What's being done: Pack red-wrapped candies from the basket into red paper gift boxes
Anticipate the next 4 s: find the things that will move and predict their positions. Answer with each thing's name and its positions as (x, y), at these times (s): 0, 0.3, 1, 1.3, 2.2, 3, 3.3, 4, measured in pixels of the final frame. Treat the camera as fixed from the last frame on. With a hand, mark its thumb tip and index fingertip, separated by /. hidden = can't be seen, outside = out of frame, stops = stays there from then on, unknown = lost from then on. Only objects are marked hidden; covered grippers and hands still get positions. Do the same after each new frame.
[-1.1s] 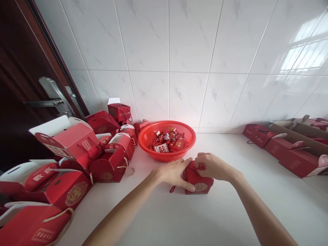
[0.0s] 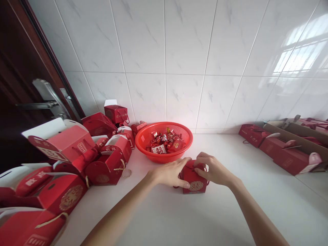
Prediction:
red gift box with gold emblem: (194, 178) (194, 177) (194, 171) (194, 168) (277, 174) (298, 171) (307, 169) hidden
left hand: (191, 190)/(194, 163) (193, 190)/(192, 160) (199, 180)/(189, 158) (200, 178)/(189, 162) (204, 209)/(209, 186) (202, 208)/(210, 192) (205, 214)/(212, 193) (204, 211)/(206, 206)
right hand: (198, 169)/(196, 172) (197, 169)/(195, 173) (192, 168)/(191, 156) (191, 168)/(195, 152) (274, 176)/(291, 168) unknown

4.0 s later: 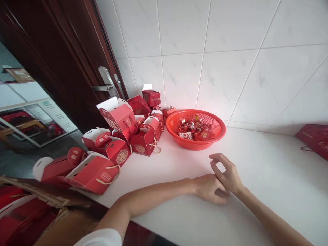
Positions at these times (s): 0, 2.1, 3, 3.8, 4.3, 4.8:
red gift box with red cord handle: (120, 118) (199, 161) (191, 161) stops
left hand: (227, 202)/(230, 199) (194, 152)/(203, 143) (193, 131)/(192, 135) (188, 133)/(190, 132) (199, 132)/(203, 130) unknown

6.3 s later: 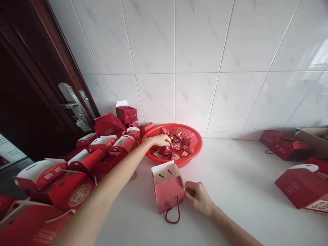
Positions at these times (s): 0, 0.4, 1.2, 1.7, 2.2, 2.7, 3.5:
left hand: (168, 146)/(169, 149) (162, 152)/(160, 151) (169, 161)/(168, 159) (178, 146)/(172, 147) (179, 139)/(173, 144) (175, 148)/(176, 146) (172, 158)/(174, 160)

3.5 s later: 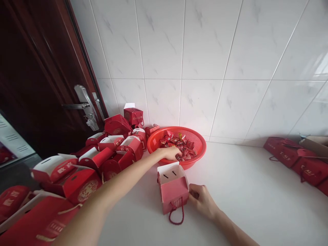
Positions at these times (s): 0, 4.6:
left hand: (175, 160)/(178, 162) (179, 131)/(177, 132)
right hand: (188, 195)/(193, 199) (193, 135)/(192, 136)

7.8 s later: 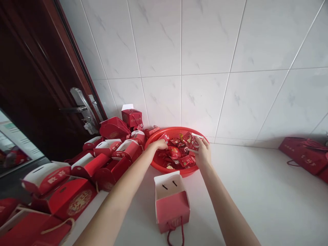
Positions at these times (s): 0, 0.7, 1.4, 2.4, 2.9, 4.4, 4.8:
small red-wrapped candy: hidden hidden hidden hidden hidden (178, 164) (181, 147)
left hand: (171, 144)/(168, 146) (174, 150)/(174, 149) (173, 145)/(178, 142) (171, 151)/(171, 148) (174, 160)/(174, 157) (173, 171)/(182, 163) (176, 148)/(181, 144)

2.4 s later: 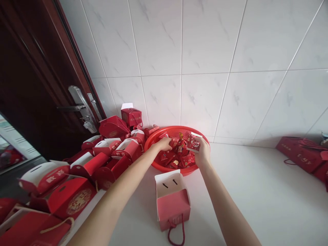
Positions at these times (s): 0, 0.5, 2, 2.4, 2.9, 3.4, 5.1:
bunch of red and white candy packets: (193, 143) (194, 143) (194, 143) (194, 142) (194, 142) (194, 142) (179, 175)
small red-wrapped candy: hidden hidden (178, 162) (181, 146) (173, 139) (169, 134) hidden
left hand: (171, 150)/(171, 147) (174, 159)/(174, 156) (173, 170)/(182, 162) (176, 147)/(180, 143) (172, 143)/(174, 132) (174, 140)/(174, 130) (168, 200)/(162, 194)
right hand: (195, 139)/(196, 140) (195, 139)/(196, 140) (194, 138)/(195, 140) (195, 138)/(195, 139) (194, 137)/(194, 138) (194, 137)/(195, 138) (174, 173)/(175, 180)

